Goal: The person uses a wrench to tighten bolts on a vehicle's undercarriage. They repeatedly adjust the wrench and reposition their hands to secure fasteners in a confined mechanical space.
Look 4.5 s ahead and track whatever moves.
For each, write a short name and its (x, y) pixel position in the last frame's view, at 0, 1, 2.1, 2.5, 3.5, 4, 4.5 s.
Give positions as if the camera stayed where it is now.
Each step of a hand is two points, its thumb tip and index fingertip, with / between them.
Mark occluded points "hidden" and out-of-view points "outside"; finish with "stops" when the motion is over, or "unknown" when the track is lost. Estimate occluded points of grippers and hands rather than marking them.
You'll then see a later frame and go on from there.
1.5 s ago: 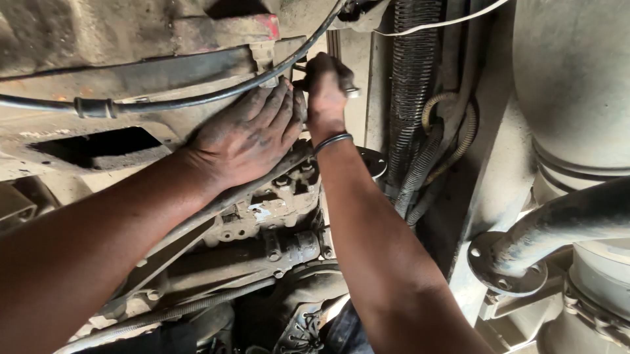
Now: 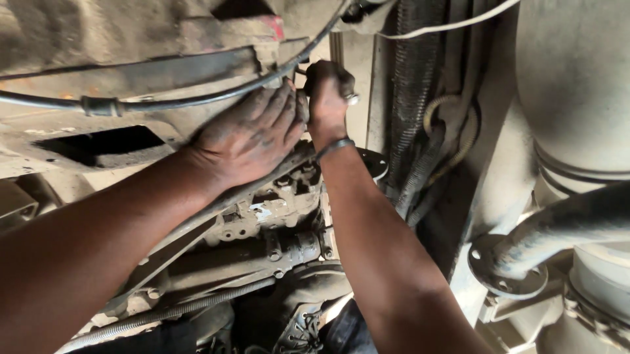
metal ring wrench: (327, 84) (326, 82) (350, 71) (347, 84) (348, 74) (343, 84) (322, 83)
right hand: (323, 61)/(322, 74) (316, 63)/(308, 68) (317, 62)/(332, 56) (346, 61)/(350, 75) (328, 75)/(346, 74) (347, 59)/(337, 61) (315, 62)/(308, 72)

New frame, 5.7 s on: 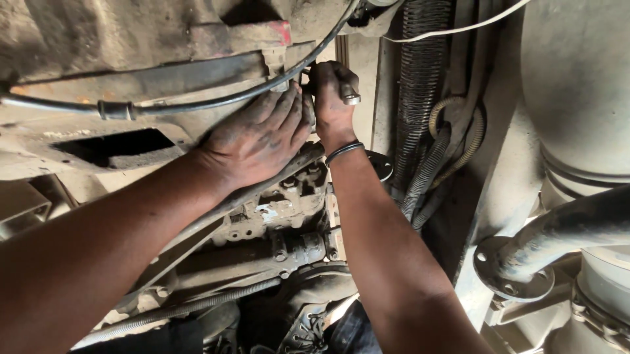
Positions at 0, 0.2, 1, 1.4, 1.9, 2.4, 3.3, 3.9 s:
metal ring wrench: (330, 84) (353, 78) (344, 84) (322, 84) (327, 83) (350, 79) (330, 86) (353, 81)
right hand: (321, 64)/(316, 75) (348, 50)/(341, 58) (345, 60)/(339, 72) (308, 71)/(303, 79) (311, 72)/(304, 76) (329, 64)/(339, 67) (321, 67)/(315, 74) (334, 64)/(340, 70)

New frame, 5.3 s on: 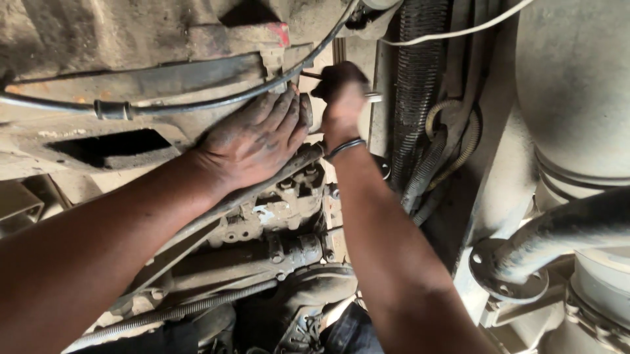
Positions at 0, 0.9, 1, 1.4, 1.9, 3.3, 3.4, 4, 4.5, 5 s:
metal ring wrench: (340, 86) (322, 89) (325, 90) (350, 84) (341, 87) (352, 86) (347, 88) (327, 88) (348, 85) (351, 83)
right hand: (336, 61)/(327, 71) (309, 76)/(303, 83) (314, 74)/(307, 81) (349, 57)/(343, 61) (350, 62)/(340, 71) (360, 64)/(360, 77) (351, 67)/(343, 77) (317, 74)/(310, 76) (358, 62)/(359, 76) (357, 62)/(357, 75)

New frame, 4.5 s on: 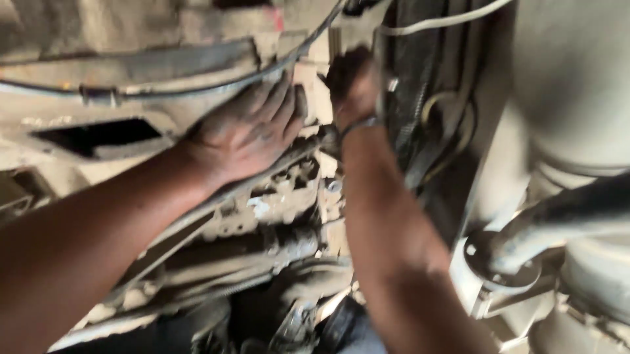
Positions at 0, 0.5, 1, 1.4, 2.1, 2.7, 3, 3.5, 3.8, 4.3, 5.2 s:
metal ring wrench: (346, 75) (349, 73) (320, 76) (324, 81) (325, 81) (327, 82) (326, 78) (335, 78) (350, 75) (349, 75) (329, 82)
left hand: (290, 129)/(290, 90) (290, 127)/(291, 88) (290, 126)/(290, 91) (292, 126)/(293, 87) (292, 129)/(291, 93) (314, 111)/(331, 79) (336, 94)/(327, 85) (356, 56)/(366, 51) (373, 53)/(376, 52) (359, 102)/(354, 89) (338, 98)/(328, 94)
right hand: (357, 51)/(357, 65) (356, 51)/(355, 64) (306, 66)/(300, 70) (314, 67)/(316, 65) (309, 79)/(302, 64) (344, 78)/(328, 68) (316, 126)/(327, 126) (281, 169)/(295, 140) (285, 178)/(292, 151) (286, 173)/(290, 149) (290, 160)/(296, 131)

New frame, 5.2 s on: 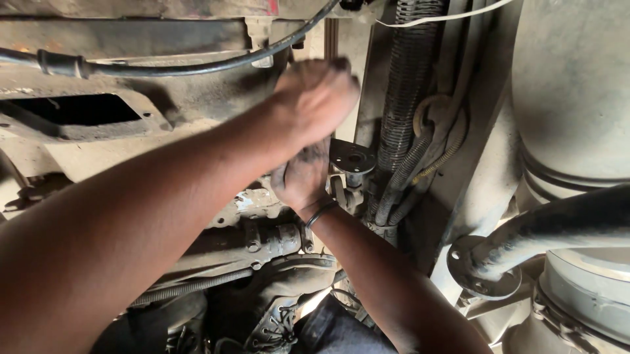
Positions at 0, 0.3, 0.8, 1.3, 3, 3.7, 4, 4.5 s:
metal ring wrench: (320, 77) (301, 80) hidden hidden (332, 78) hidden hidden hidden
left hand: (328, 94)/(318, 89) (305, 120)/(297, 104) (349, 66)/(341, 69) (342, 70)/(338, 69) (368, 87)/(366, 96) (352, 65)/(343, 73) (354, 65)/(346, 69) (317, 89)/(309, 90)

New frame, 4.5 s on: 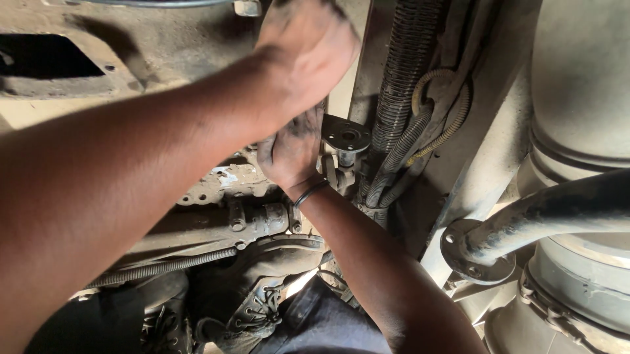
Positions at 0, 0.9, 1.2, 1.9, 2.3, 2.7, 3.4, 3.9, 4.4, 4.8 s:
metal ring wrench: hidden (331, 32) (335, 28) (333, 30) (339, 66) (321, 31) hidden hidden hidden hidden
left hand: (311, 54)/(303, 54) (378, 39)/(378, 46) (361, 38)/(361, 33) (380, 44)/(375, 52) (373, 76)/(360, 93) (338, 59)/(325, 64) (281, 81)/(293, 51) (289, 70)/(289, 57) (304, 56)/(292, 63) (310, 41)/(301, 22)
right hand: (265, 128)/(276, 99) (256, 133)/(268, 106) (255, 145)/(264, 117) (258, 136)/(271, 104) (253, 134)/(266, 104) (258, 130)/(276, 95) (266, 123)/(278, 93) stops

